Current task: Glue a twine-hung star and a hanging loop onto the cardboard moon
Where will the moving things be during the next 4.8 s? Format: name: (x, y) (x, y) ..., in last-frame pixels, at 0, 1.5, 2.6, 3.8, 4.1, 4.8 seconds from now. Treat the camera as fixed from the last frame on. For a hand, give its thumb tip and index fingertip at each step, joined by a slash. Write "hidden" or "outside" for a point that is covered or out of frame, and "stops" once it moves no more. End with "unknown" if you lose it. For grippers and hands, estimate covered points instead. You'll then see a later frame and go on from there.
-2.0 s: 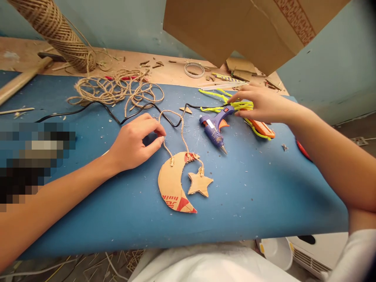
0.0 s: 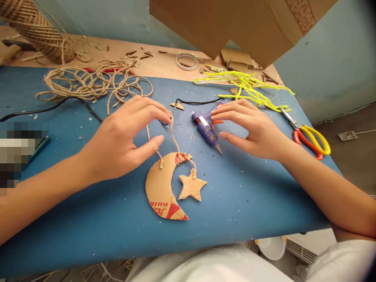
left hand: (159, 133)/(168, 126) (187, 132)/(201, 131) (190, 129)/(199, 131) (189, 129)/(201, 132) stops
right hand: (220, 135)/(208, 125) (222, 138)/(210, 139) (211, 135)/(219, 127) (212, 136)/(217, 128) (217, 134)/(221, 127) (227, 107)/(248, 124)

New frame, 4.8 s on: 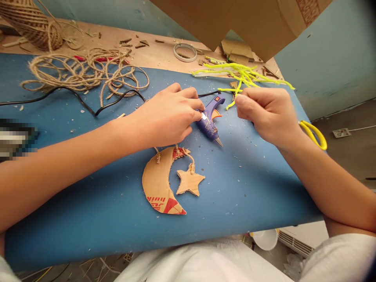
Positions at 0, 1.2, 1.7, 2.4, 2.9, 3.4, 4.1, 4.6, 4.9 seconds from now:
left hand: (188, 124)/(203, 127) (188, 123)/(195, 128) (188, 123)/(195, 127) (188, 123)/(195, 127) (186, 124)/(194, 126) (191, 51)/(194, 57) (200, 72)/(200, 67) (187, 124)/(198, 129) (186, 127)/(192, 131)
right hand: (227, 99)/(248, 118) (218, 131)/(220, 132) (286, 65)/(293, 91) (253, 100)/(244, 102) (251, 93)/(256, 97) (205, 82)/(212, 84) (216, 50)/(225, 81) (213, 128)/(218, 127) (215, 130)/(222, 131)

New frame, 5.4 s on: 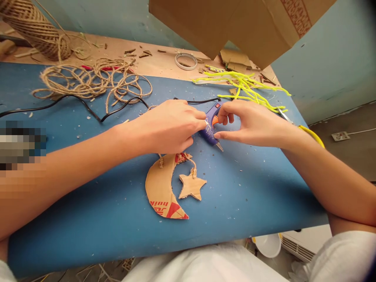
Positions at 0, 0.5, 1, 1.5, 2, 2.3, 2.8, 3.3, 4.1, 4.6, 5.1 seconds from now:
right hand: (216, 136)/(220, 127) (217, 130)/(225, 123) (239, 106)/(253, 118) unknown

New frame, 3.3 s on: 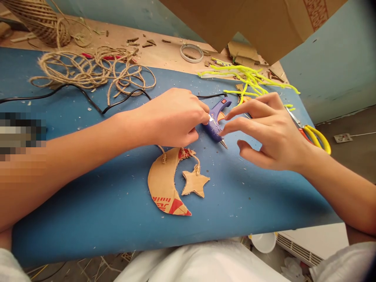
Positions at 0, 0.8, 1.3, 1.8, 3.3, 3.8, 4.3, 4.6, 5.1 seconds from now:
right hand: (236, 143)/(219, 136) (240, 135)/(224, 138) (270, 93)/(291, 83) (282, 88)/(283, 68) (252, 108)/(260, 105) (281, 84)/(299, 60) (227, 141)/(218, 141) (228, 139)/(220, 138) (228, 138)/(222, 140)

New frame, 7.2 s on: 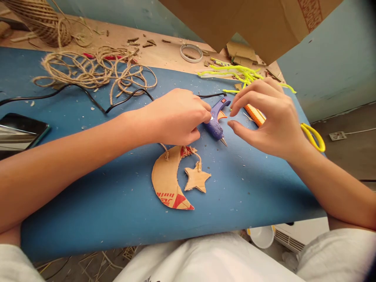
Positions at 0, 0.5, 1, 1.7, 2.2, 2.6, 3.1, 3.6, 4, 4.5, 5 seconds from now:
right hand: (231, 115)/(227, 120) (243, 116)/(248, 125) unknown

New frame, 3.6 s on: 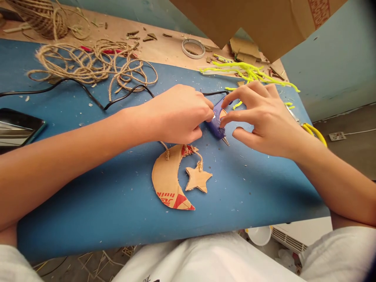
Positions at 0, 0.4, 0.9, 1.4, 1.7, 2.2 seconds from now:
left hand: (195, 125)/(203, 127) (196, 125)/(207, 127) (196, 125)/(203, 128) (195, 125)/(203, 128) (198, 126)/(212, 129) (197, 127)/(211, 129)

